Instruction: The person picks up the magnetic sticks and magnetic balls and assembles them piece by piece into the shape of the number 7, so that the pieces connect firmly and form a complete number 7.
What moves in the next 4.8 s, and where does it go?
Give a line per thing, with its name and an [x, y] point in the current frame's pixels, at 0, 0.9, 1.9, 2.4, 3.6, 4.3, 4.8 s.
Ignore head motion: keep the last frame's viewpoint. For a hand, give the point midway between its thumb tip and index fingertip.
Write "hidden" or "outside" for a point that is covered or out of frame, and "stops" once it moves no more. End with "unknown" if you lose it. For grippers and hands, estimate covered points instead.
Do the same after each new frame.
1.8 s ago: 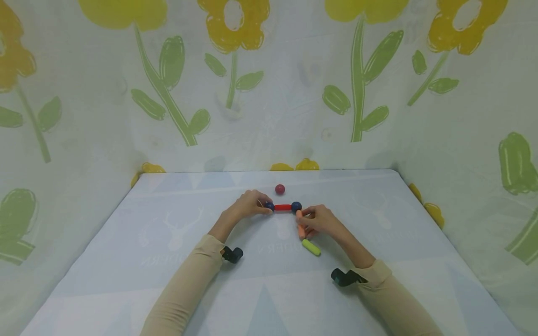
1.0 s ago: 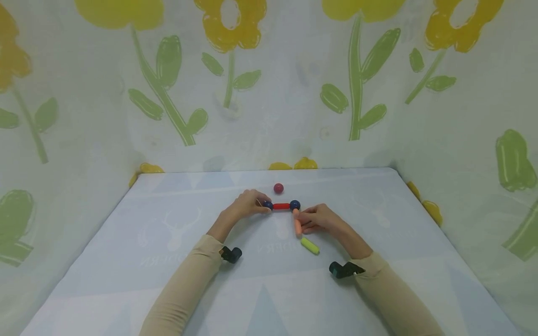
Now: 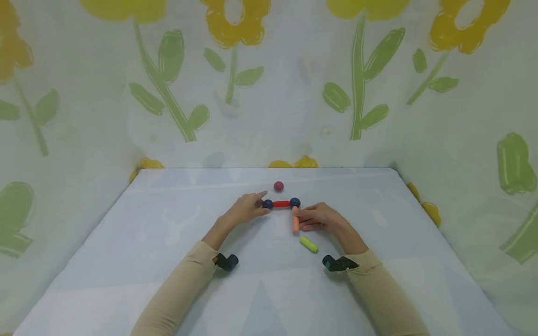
lime green magnetic stick: [308, 244] [308, 244] [308, 244] [308, 244] [305, 254] [301, 254] [298, 249]
left hand: [268, 203] [275, 238] [306, 256] [309, 255] [304, 257] [301, 259] [297, 253]

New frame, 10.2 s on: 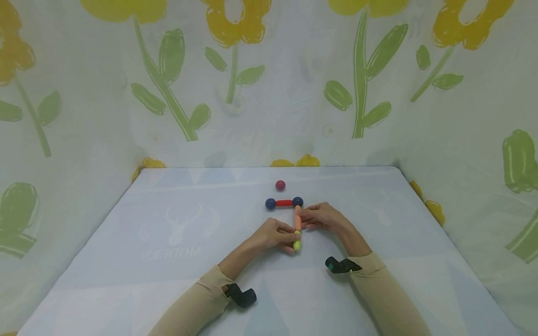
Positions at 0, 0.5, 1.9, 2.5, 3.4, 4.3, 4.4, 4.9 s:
left hand: [298, 237] [298, 238] [294, 239] [280, 217] [270, 182] [282, 183] stops

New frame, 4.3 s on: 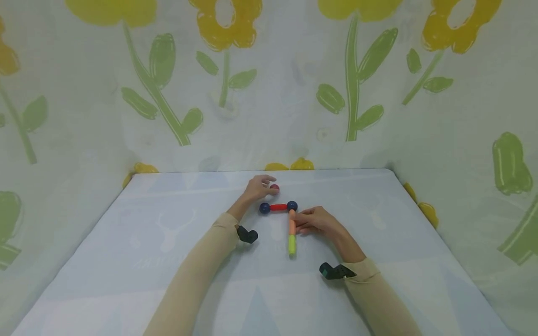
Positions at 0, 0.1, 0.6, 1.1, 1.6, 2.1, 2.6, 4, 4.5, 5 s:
red magnetic ball: [275, 189] [275, 189] [273, 189] [275, 189] [282, 188] [285, 194] [291, 199] [287, 228] [286, 238] [288, 251]
left hand: [275, 186] [277, 188] [275, 190] [277, 190] [285, 189] [288, 195] [293, 201] [291, 231] [289, 240] [291, 255]

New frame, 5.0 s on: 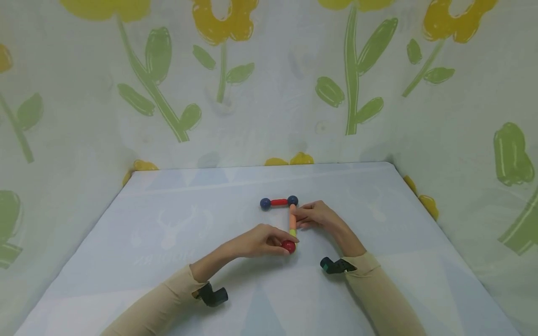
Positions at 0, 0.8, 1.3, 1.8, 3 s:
left hand: [291, 250] [294, 260] [296, 259] [296, 260] [289, 258]

